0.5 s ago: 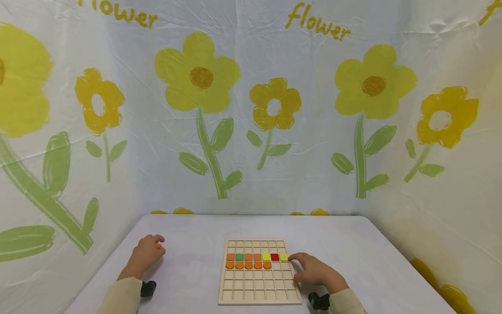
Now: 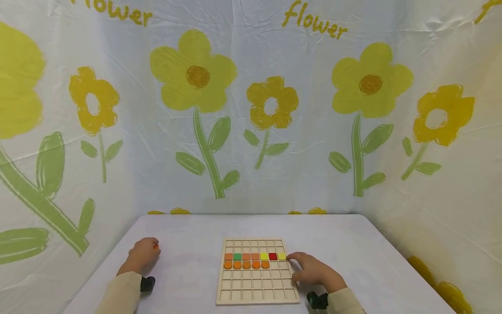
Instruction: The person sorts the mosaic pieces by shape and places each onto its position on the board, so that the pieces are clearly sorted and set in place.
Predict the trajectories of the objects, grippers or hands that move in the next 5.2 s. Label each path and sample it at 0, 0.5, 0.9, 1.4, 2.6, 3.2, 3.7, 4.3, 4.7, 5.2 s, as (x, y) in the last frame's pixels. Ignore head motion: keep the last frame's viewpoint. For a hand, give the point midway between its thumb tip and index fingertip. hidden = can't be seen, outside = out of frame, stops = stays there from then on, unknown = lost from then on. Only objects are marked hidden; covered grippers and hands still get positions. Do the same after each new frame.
orange round mosaic piece: (155, 246) (158, 248) (160, 248) (167, 248) (195, 252) (211, 255) (225, 258) (241, 260) (250, 261) (260, 262)
left hand: (157, 249) (156, 252) (157, 253) (166, 251) (197, 255) (213, 259) (228, 261) (244, 264) (254, 265) (264, 265)

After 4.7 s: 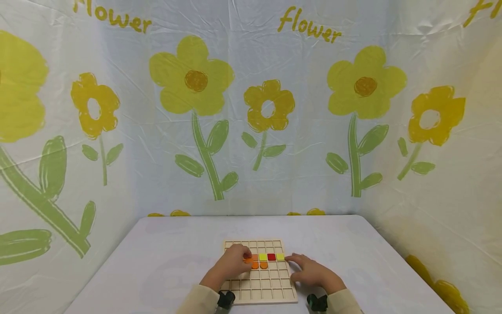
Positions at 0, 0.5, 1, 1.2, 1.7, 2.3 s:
orange round mosaic piece: (249, 261) (259, 262) (265, 262) (268, 262) (272, 263) hidden
left hand: (252, 265) (262, 265) (269, 266) (270, 267) (273, 266) unknown

